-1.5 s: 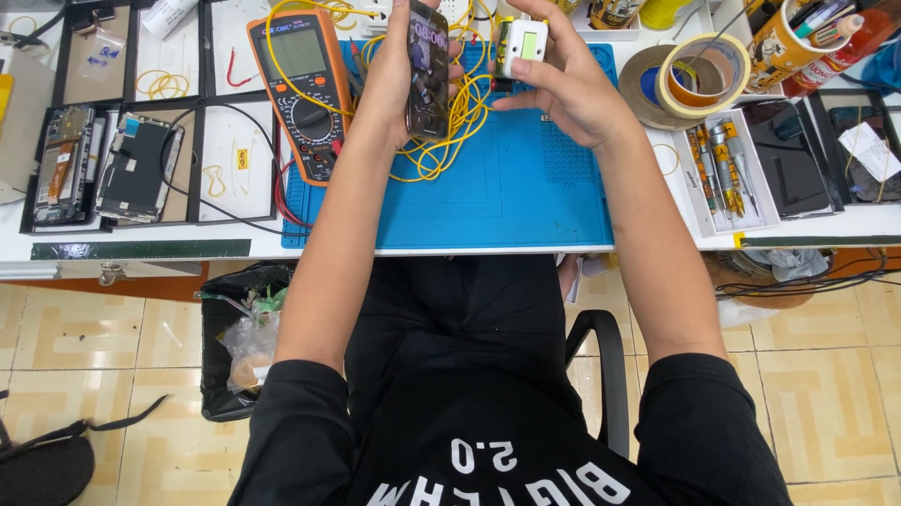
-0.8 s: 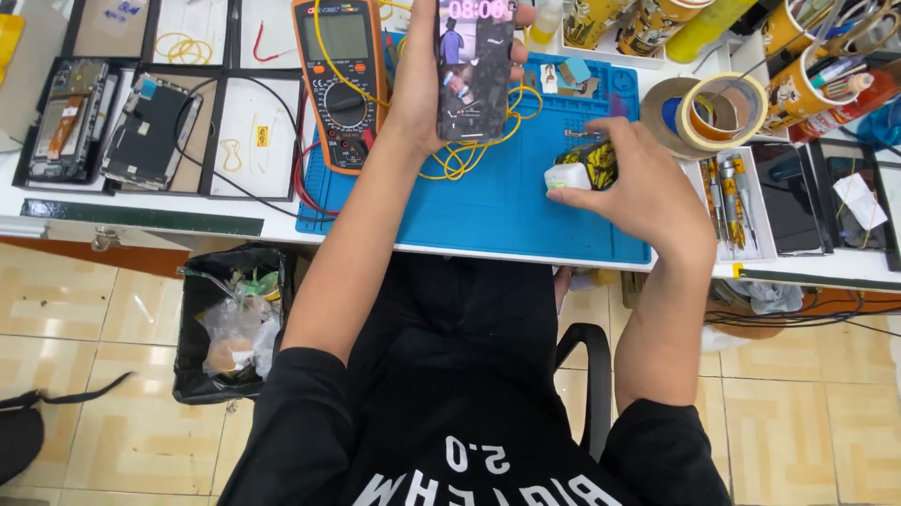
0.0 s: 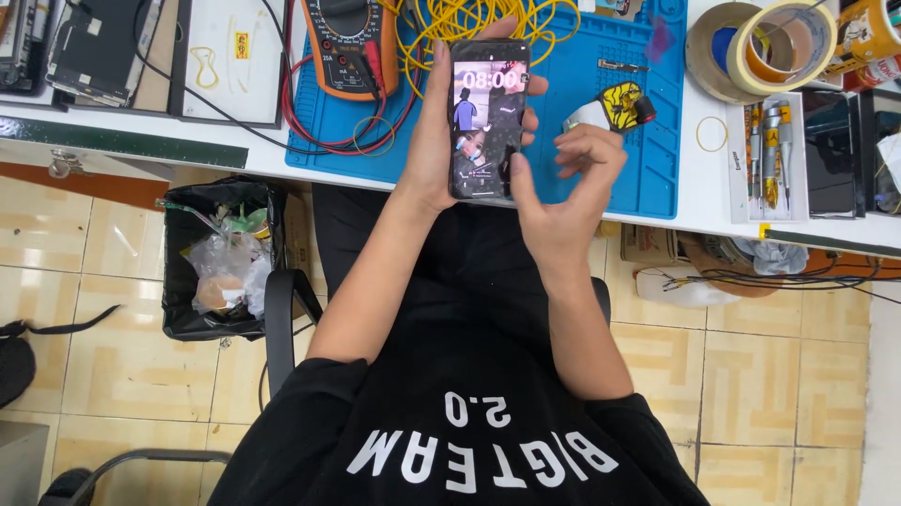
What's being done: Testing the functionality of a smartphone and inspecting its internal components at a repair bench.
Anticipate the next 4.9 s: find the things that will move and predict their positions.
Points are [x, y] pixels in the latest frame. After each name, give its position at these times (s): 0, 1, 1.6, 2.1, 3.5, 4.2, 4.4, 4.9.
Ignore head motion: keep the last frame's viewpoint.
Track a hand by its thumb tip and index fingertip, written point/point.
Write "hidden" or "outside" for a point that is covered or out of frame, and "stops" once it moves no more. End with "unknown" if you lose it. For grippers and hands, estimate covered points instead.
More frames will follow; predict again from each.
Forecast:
right hand: [520, 156]/[567, 150] [493, 203]/[501, 147] [501, 223]/[518, 170] [500, 230]/[503, 180] [495, 191]/[507, 137] [505, 231]/[507, 189] [508, 228]/[514, 188] [496, 242]/[492, 190]

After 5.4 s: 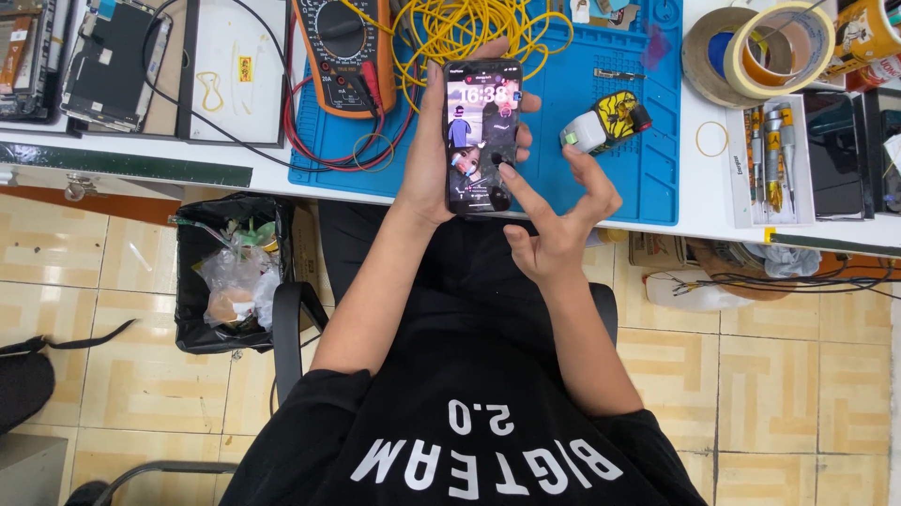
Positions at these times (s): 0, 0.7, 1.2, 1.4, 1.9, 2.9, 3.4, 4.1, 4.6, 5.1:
right hand: [509, 228]/[508, 169] [490, 232]/[484, 176] [492, 205]/[498, 141] [478, 199]/[483, 137] [495, 228]/[498, 177] [485, 218]/[486, 164] [496, 211]/[505, 165] [491, 194]/[506, 131] [467, 208]/[473, 144] [469, 200]/[475, 141]

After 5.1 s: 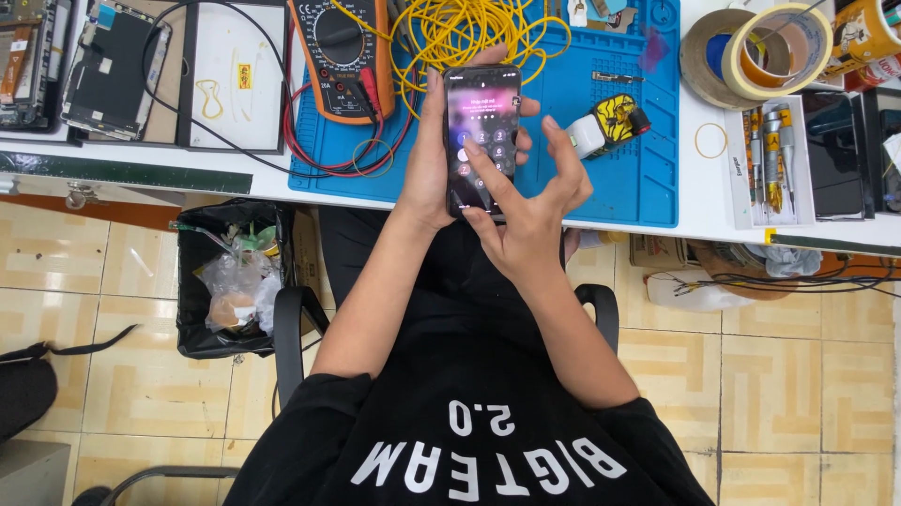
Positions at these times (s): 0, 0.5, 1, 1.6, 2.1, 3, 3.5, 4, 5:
black smartphone: [481, 141] [481, 141] [482, 141] [480, 140] [481, 141] [479, 140] [332, 174] [69, 240] [79, 241]
left hand: [435, 75]/[505, 53] [436, 76]/[503, 53] [436, 76]/[504, 52] [436, 76]/[503, 52] [436, 76]/[502, 53] [424, 74]/[504, 47] [237, 109]/[315, 77] outside outside/[22, 141]
right hand: [468, 205]/[474, 146] [483, 233]/[487, 180] [467, 228]/[473, 172] [479, 218]/[485, 167] [487, 215]/[498, 161] [515, 290]/[515, 241] [417, 346]/[398, 314] [210, 404]/[179, 368] [175, 334]/[129, 272]

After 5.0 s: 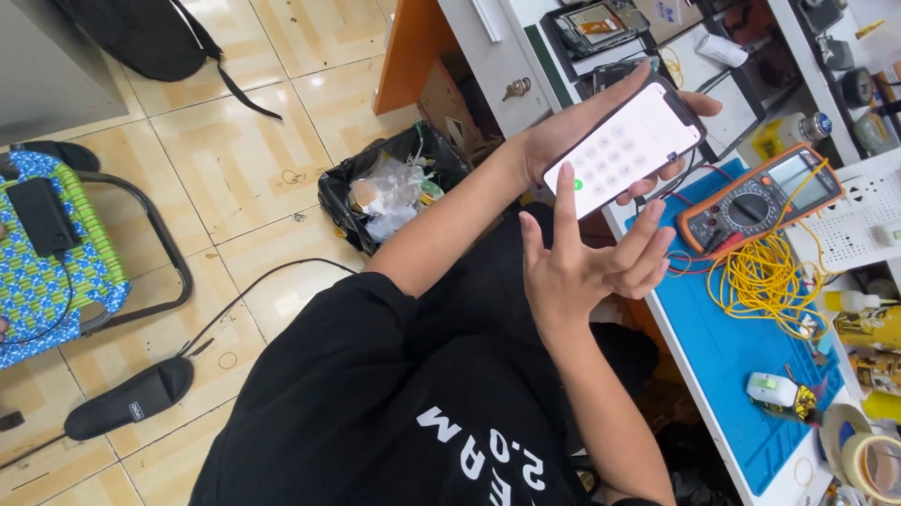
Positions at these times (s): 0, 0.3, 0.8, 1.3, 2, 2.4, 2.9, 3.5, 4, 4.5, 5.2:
left hand: [643, 70]/[713, 113] [634, 72]/[702, 108] [629, 76]/[698, 113] [632, 83]/[696, 118] [634, 85]/[700, 124] [632, 81]/[702, 121] [632, 76]/[701, 118] stops
right hand: [523, 215]/[573, 171] [530, 206]/[588, 163] [532, 197]/[592, 157] [541, 183]/[607, 144] [550, 211]/[606, 173] [531, 225]/[577, 189] [531, 213]/[578, 182] [552, 184]/[605, 145] [544, 188]/[597, 150] [555, 200]/[601, 168] [553, 217]/[602, 187]

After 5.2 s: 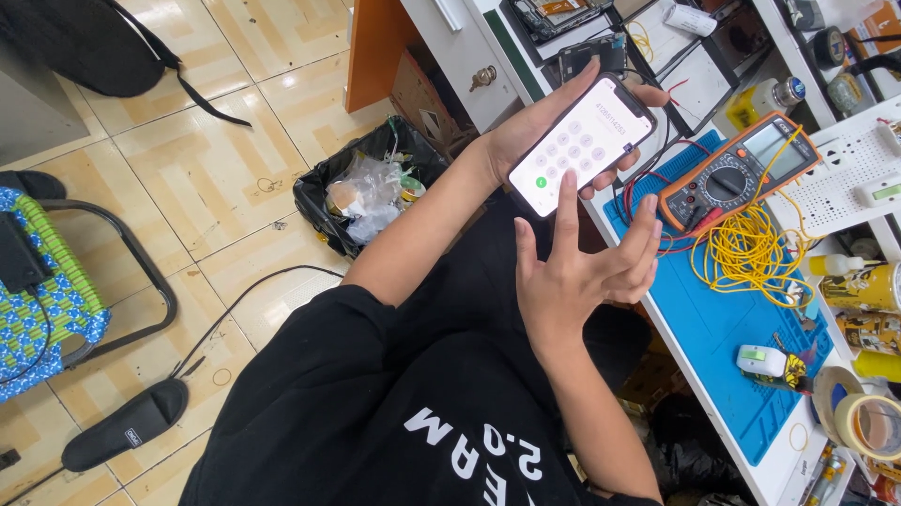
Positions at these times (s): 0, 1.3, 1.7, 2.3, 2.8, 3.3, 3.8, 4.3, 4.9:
black smartphone: [581, 146] [629, 221] [716, 284] [740, 298] [721, 291] [718, 294] [736, 293] [738, 294] [711, 297]
left hand: [591, 65]/[661, 102] [630, 150]/[689, 170] [716, 225]/[761, 237] [754, 260]/[759, 248] [724, 257]/[748, 272] [724, 258]/[742, 271] [749, 247]/[766, 263] [745, 249]/[767, 267] [712, 264]/[738, 278]
right hand: [526, 212]/[572, 177] [600, 354]/[624, 334] [642, 339]/[754, 346] [680, 333]/[760, 339] [670, 333]/[752, 327] [760, 356]/[777, 328] [769, 326]/[782, 293] [763, 312]/[772, 281] [743, 300]/[755, 271]

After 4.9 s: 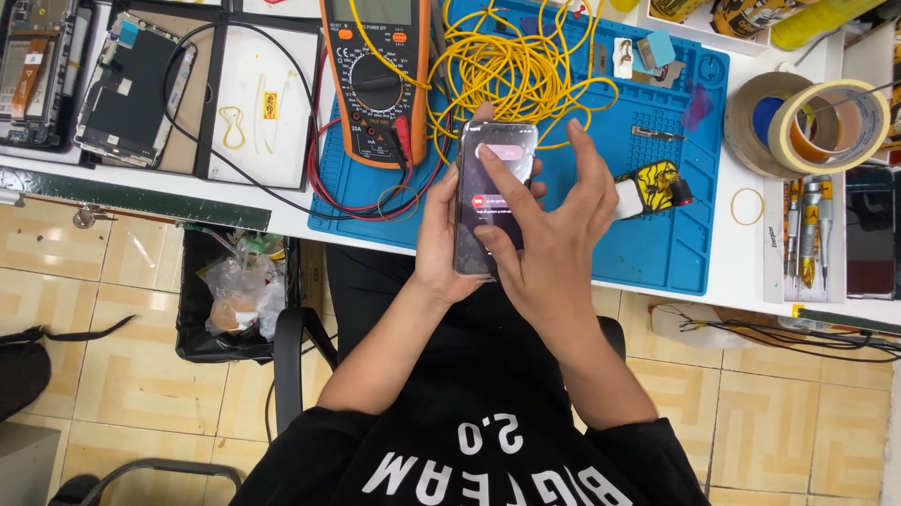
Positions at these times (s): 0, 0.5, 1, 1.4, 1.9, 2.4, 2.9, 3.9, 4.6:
black smartphone: [494, 198] [486, 199] [478, 197] [478, 197] [477, 198] [475, 198] [490, 187] [527, 198] [518, 191]
white charger with yellow-black adapter: [648, 190] [648, 190] [635, 189] [694, 141] [698, 31] [707, 35] [695, 43] stops
black phone screen panel: [870, 233] [870, 233] [870, 233] [870, 233] [870, 233] [870, 233] [870, 233] [877, 224] outside
left hand: [458, 169]/[509, 142] [439, 153]/[508, 141] [438, 152]/[495, 137] [450, 164]/[467, 115] [447, 164]/[466, 119] [433, 159]/[464, 115] [467, 151]/[485, 110] [505, 160]/[529, 118] [490, 152]/[521, 112]
right hand: [481, 225]/[487, 153] [619, 220]/[715, 190] [608, 204]/[659, 150] [661, 148]/[720, 102] [688, 16]/outside [686, 28]/outside [730, 306]/[738, 292] [835, 229]/outside outside

